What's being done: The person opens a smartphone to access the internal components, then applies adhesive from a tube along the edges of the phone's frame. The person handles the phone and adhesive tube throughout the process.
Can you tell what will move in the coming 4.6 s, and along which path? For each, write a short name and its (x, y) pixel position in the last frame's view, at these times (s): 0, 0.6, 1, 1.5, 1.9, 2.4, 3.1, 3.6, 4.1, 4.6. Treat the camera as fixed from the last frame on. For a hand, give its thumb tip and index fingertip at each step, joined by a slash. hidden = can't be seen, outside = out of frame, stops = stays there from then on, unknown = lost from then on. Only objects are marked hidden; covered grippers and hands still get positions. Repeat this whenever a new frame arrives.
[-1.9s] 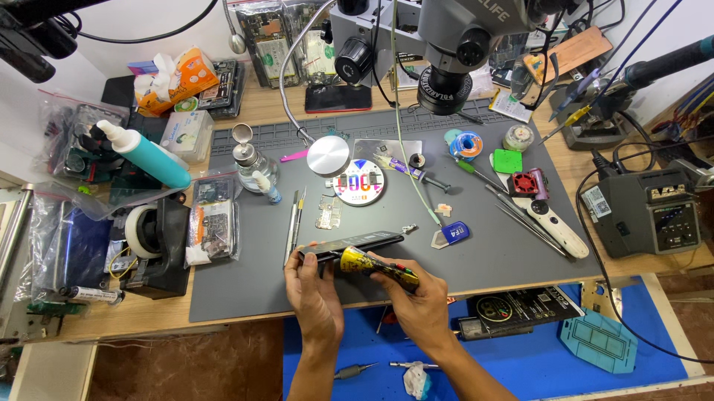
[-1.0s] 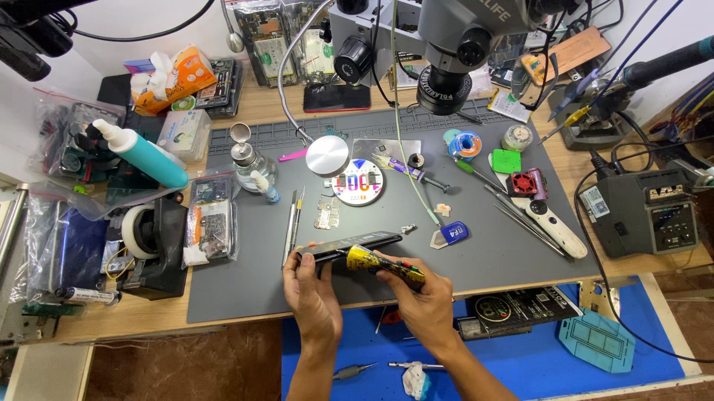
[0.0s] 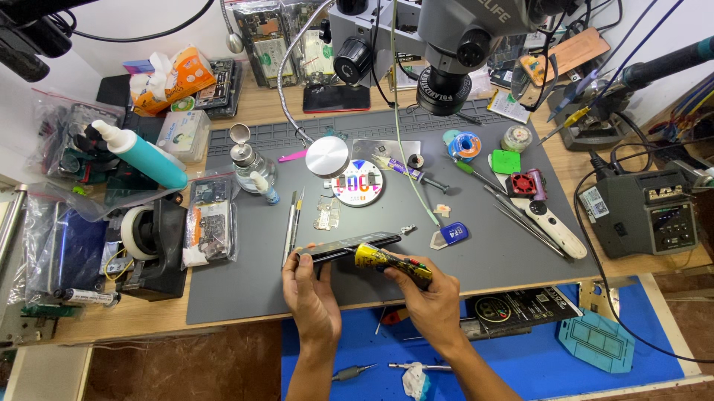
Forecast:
yellow and black adhesive tube: (392, 264) (397, 262) (400, 261) (406, 260) (410, 259) (415, 259) (421, 257) (427, 256) (431, 256) (437, 255)
right hand: (390, 271)/(390, 259) (395, 270)/(396, 260) (398, 270)/(401, 258) (403, 268)/(406, 256) (407, 268)/(409, 258) (412, 267)/(413, 256) (418, 264)/(419, 259) (423, 264)/(425, 258) (426, 262)/(429, 258) (431, 262)/(434, 258)

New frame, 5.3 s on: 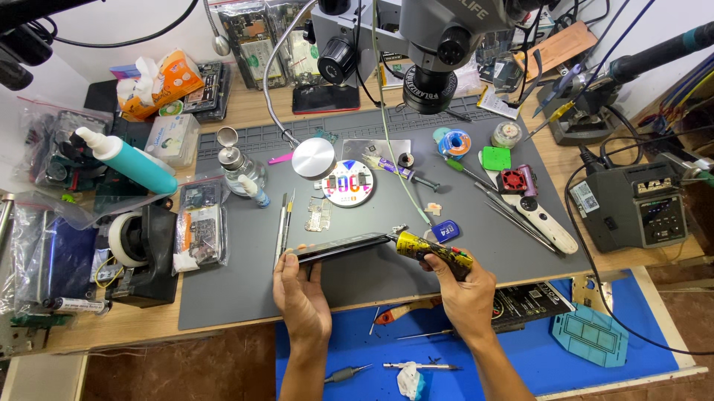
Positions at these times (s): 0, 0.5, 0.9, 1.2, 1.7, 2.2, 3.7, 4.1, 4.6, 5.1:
black smartphone: (338, 246) (338, 246) (338, 248) (325, 244) (331, 260) (290, 272) (241, 308) (289, 291) (302, 292) (327, 277)
yellow and black adhesive tube: (433, 253) (434, 253) (445, 246) (474, 242) (487, 240) (466, 265) hidden (458, 270) (428, 290) (448, 239)
black and gold screen protector package: (524, 303) (524, 303) (524, 303) (524, 303) (524, 303) (524, 303) (377, 287) (365, 264) stops
left hand: (291, 259)/(294, 249) (291, 259)/(293, 250) (291, 260)/(294, 249) (276, 263)/(268, 245) (326, 291)/(278, 255) (233, 298)/(229, 269) (162, 347)/(187, 303) (237, 318)/(227, 275) (267, 319)/(237, 276) (330, 302)/(288, 253)
right hand: (429, 258)/(429, 256) (429, 258)/(431, 254) (442, 248)/(443, 248) (476, 242)/(474, 241) (490, 244)/(481, 241) (486, 246)/(485, 233) (413, 282)/(381, 272) (442, 223)/(424, 229) (394, 257)/(393, 233) (442, 194)/(427, 203)

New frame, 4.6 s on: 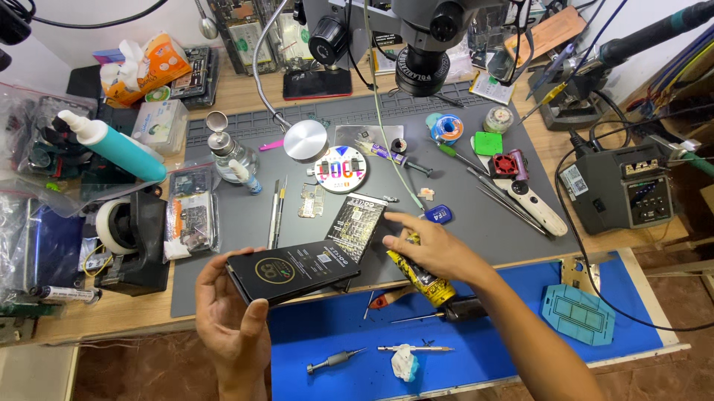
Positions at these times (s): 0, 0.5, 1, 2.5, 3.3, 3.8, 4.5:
black smartphone: (293, 273) (318, 256) (358, 253) (366, 246) stops
yellow and black adhesive tube: (419, 271) (439, 220) (469, 200) (398, 226) (398, 235) (388, 243) (385, 240)
left hand: (259, 299)/(227, 258) (322, 281)/(279, 232) (374, 298)/(359, 248) (364, 291)/(389, 294) stops
right hand: (385, 238)/(384, 216) (432, 176)/(418, 186) (489, 191)/(480, 186) (395, 210)/(406, 187) (392, 222)/(401, 198) (384, 231)/(388, 208) (378, 228)/(383, 206)

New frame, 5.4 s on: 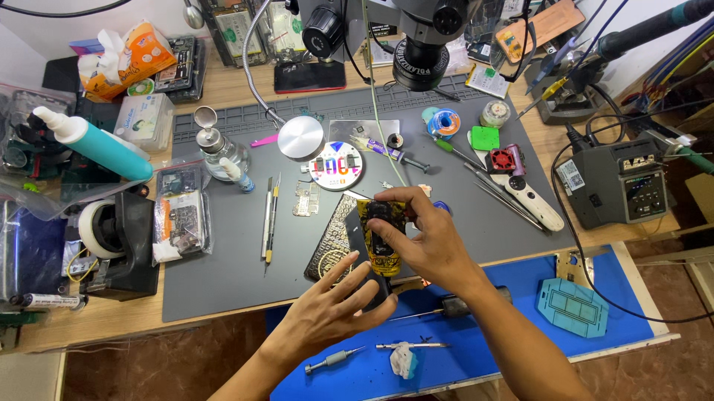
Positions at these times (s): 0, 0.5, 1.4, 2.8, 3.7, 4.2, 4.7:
yellow and black adhesive tube: (382, 236) (380, 230) (375, 217) (368, 191) (365, 177) (362, 169) (360, 163)
right hand: (375, 223)/(377, 200) (374, 219)/(377, 195) (368, 205)/(373, 183) (359, 179)/(365, 155) (353, 166)/(357, 144) (351, 156)/(356, 136) (350, 151)/(355, 130)

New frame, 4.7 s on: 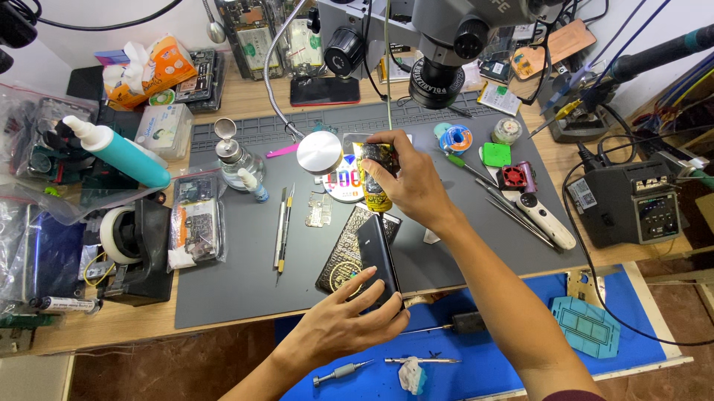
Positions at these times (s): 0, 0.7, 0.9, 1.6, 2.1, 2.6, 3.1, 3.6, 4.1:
black smartphone: (377, 258) (377, 258) (376, 252) (356, 261) (356, 261) (357, 262) (334, 256) (295, 256) (293, 240)
yellow and black adhesive tube: (376, 176) (390, 166) (431, 215) (451, 253) (460, 246) (460, 246) (453, 256) (473, 250) (453, 224)
left hand: (380, 311)/(405, 313) (381, 309)/(404, 313) (369, 309)/(402, 309) (350, 291)/(338, 229) (358, 294)/(346, 224) (356, 292)/(343, 224) (322, 271)/(304, 219) (233, 256)/(254, 230) (231, 248)/(259, 236)
right hand: (366, 164)/(371, 144) (383, 151)/(390, 132) (424, 197)/(431, 181) (442, 234)/(455, 207) (362, 299)/(357, 231) (358, 295)/(352, 233) (426, 235)/(447, 203) (477, 220)/(462, 220) (467, 225)/(455, 223)

